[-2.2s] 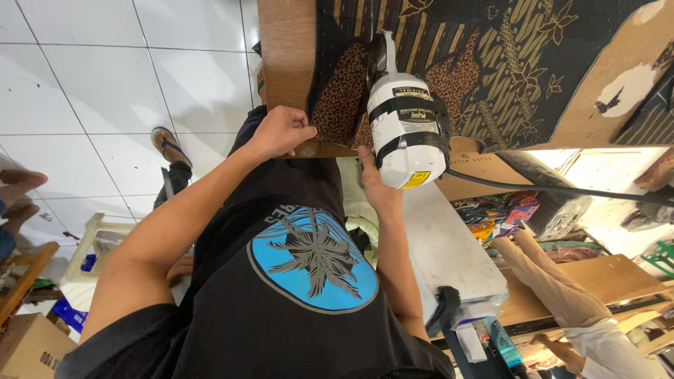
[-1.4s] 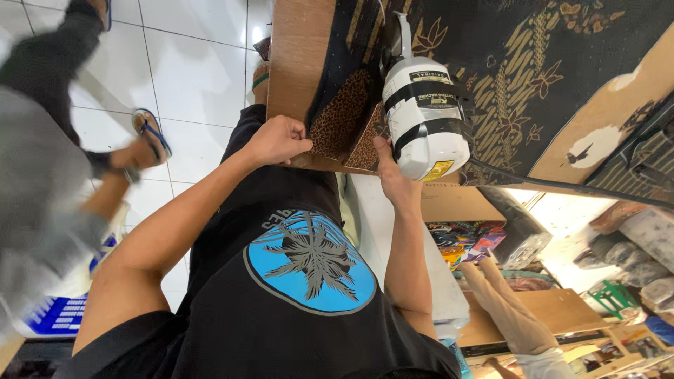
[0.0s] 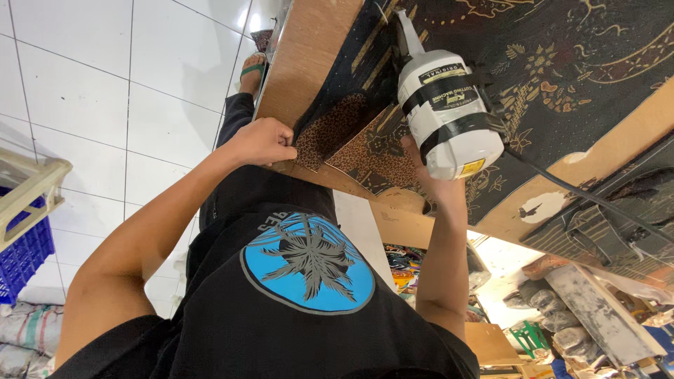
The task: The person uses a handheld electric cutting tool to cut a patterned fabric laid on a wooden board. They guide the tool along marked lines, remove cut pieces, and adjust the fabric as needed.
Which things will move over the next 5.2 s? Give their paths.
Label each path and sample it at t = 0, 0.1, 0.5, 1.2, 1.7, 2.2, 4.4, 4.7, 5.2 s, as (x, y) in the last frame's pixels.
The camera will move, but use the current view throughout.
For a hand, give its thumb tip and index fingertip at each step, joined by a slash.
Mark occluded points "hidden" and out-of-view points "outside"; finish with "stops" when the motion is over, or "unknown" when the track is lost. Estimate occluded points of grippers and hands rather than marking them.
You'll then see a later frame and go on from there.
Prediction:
white electric fabric cutter: (447, 108) (448, 105) (453, 87) (383, 74) (337, 150) (330, 133) (407, 59) (434, 34) outside
leopard and stripe patterned fabric offcut: (335, 111) (336, 110) (339, 107) (310, 124) (299, 100) stops
left hand: (291, 154)/(277, 158) (291, 154)/(277, 157) (293, 154)/(279, 157) (270, 151)/(253, 149) outside outside outside outside (356, 12)/outside
right hand: (405, 140)/(413, 131) (406, 136)/(416, 125) (416, 125)/(425, 107) (366, 134)/(371, 109) (301, 166)/(309, 153) (286, 136)/(295, 135) (343, 64)/(348, 81) (362, 39)/(369, 55) outside/(398, 15)

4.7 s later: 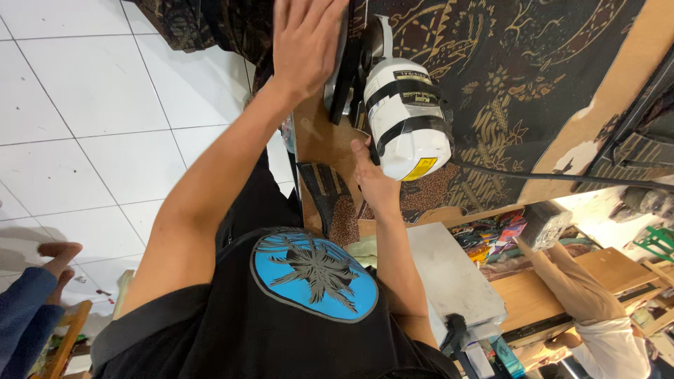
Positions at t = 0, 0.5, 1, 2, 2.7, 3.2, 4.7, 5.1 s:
white electric fabric cutter: (404, 112) (415, 71) (428, 14) outside hidden hidden (530, 221) (591, 196)
long black fabric strip: (343, 68) (349, 59) (349, 46) (354, 25) (353, 17) (285, 147) (287, 251) (303, 246)
left hand: (331, 30)/(337, 2) (340, 114)/(332, 96) (336, 107)/(336, 98) (337, 108)/(339, 102) (339, 109)/(341, 102) (220, 154)/(224, 148) (278, 238)/(273, 236) (308, 240)/(301, 235)
right hand: (355, 142)/(364, 147) (364, 109)/(372, 114) (372, 63)/(381, 74) outside unknown

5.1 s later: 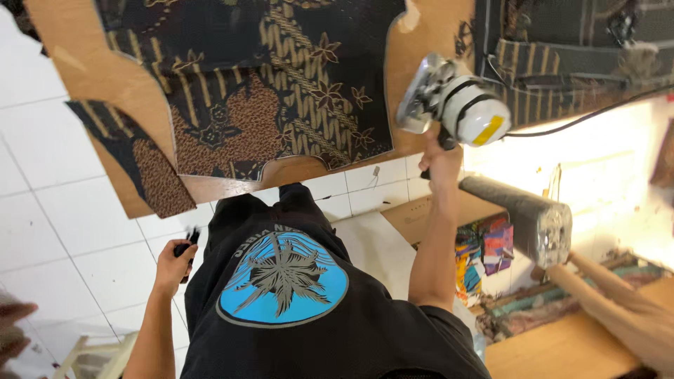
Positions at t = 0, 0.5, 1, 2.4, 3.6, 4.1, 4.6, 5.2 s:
white electric fabric cutter: (459, 107) (483, 42) (481, 52) stops
large batik fabric panel: (263, 53) (263, 53) (263, 53) (263, 53) outside outside outside (244, 34)
leopard and stripe patterned fabric offcut: (139, 160) (139, 160) (139, 160) (184, 219) (340, 190) (348, 197) (341, 205) (348, 145)
long black fabric strip: (186, 251) (227, 218) (280, 198) hidden hidden hidden hidden hidden
left hand: (196, 245)/(191, 242) (245, 217)/(239, 212) (267, 173)/(264, 168) (179, 223)/(182, 211) outside unknown
right hand: (429, 129)/(431, 138) (463, 76)/(474, 66) (285, 216)/(287, 211) (254, 262)/(285, 245) (360, 158)/(368, 170) (367, 162)/(370, 172) (363, 181)/(366, 190) (371, 157)/(377, 141)

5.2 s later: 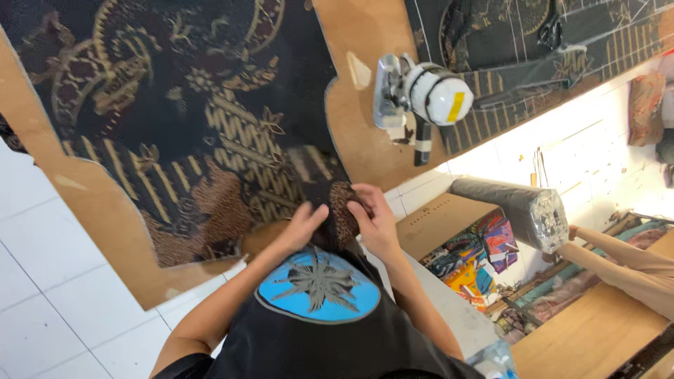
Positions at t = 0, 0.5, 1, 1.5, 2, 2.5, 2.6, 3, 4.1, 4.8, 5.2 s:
leopard and stripe patterned fabric offcut: (329, 195) (346, 186) (351, 196) (342, 171) (326, 176) (313, 166) (307, 160) (289, 146) (302, 165) stops
small dark fabric scrap: hidden hidden hidden hidden hidden hidden hidden (341, 185) (405, 128) (410, 123) (405, 129)
left hand: (326, 211)/(330, 204) (335, 185)/(336, 175) (326, 196)/(356, 191) (344, 194)/(353, 184) (338, 193)/(348, 190) (310, 177)/(319, 171) (298, 169)/(301, 160) (327, 200)/(302, 161) (380, 125)/(380, 121) (403, 146)/(410, 142) (397, 148)/(401, 142)
right hand: (352, 205)/(353, 189) (379, 198)/(380, 186) (376, 178)/(375, 178) (354, 205)/(366, 186) (346, 202)/(350, 187) (337, 190)/(344, 188) (333, 182)/(342, 182) (357, 178)/(352, 168) (442, 53)/(437, 53) (435, 60)/(430, 66) (431, 54)/(429, 62)

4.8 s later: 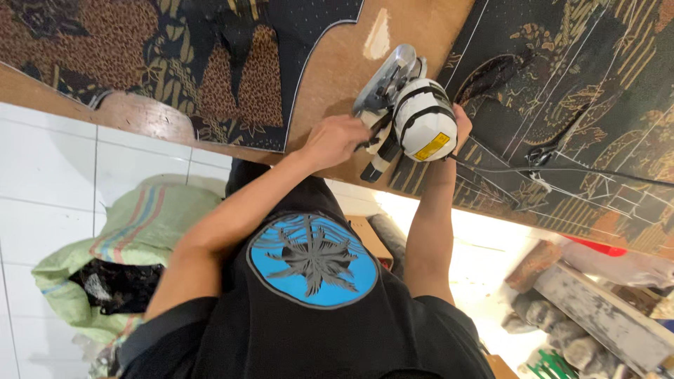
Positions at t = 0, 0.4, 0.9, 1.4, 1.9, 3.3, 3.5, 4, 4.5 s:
small dark fabric scrap: (379, 128) (370, 131) (366, 134) (366, 123) (369, 120) (388, 128) (386, 149) (385, 131) (384, 116)
left hand: (356, 143)/(364, 144) (351, 141)/(358, 139) (337, 150)/(350, 151) (343, 141)/(356, 138) (337, 134)/(349, 129) (369, 143)/(377, 140) (371, 169)/(379, 169) (369, 138)/(378, 137) (366, 133)/(364, 114)
right hand: (443, 94)/(435, 96) (444, 86)/(437, 92) (421, 77)/(419, 75) (425, 80)/(427, 76) (429, 81)/(430, 80) (473, 87)/(474, 83) (451, 88)/(449, 81) (452, 88)/(446, 85) (451, 85)/(444, 83)

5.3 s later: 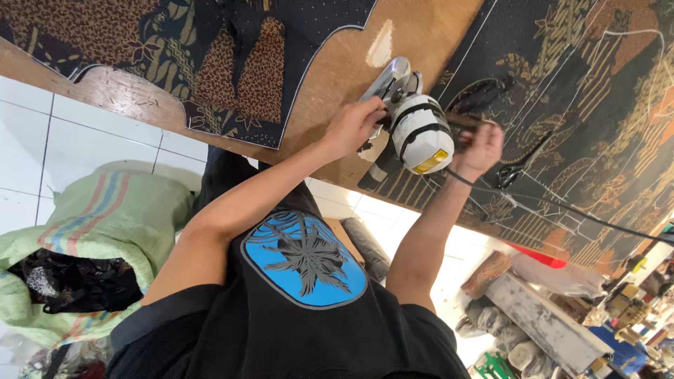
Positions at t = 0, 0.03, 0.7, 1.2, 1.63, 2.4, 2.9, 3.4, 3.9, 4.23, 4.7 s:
white electric fabric cutter: (414, 128) (414, 128) (414, 128) (414, 128) (414, 128) (414, 128) (417, 127) (389, 98) (374, 50) (357, 33) (352, 18)
small dark fabric scrap: (463, 122) (459, 122) (372, 141) (386, 121) (362, 137) (463, 133) (423, 157) (387, 178) (355, 198) (377, 119) (344, 65)
left hand: (381, 114)/(382, 111) (379, 112)/(383, 110) (355, 155)/(359, 156) (381, 119)/(383, 119) (339, 150)/(339, 151) (355, 148)/(359, 145) (380, 172)/(367, 152) (337, 137)/(324, 147) (314, 91)/(292, 99) (301, 78)/(285, 81) (297, 73)/(286, 72)
right hand: (484, 118)/(480, 116) (471, 117)/(468, 114) (445, 112)/(439, 106) (451, 119)/(448, 109) (439, 110)/(438, 103) (487, 143)/(482, 141) (355, 149)/(366, 137) (311, 180)/(311, 162) (356, 195)/(356, 192) (376, 119)/(390, 115) (351, 63)/(364, 58)

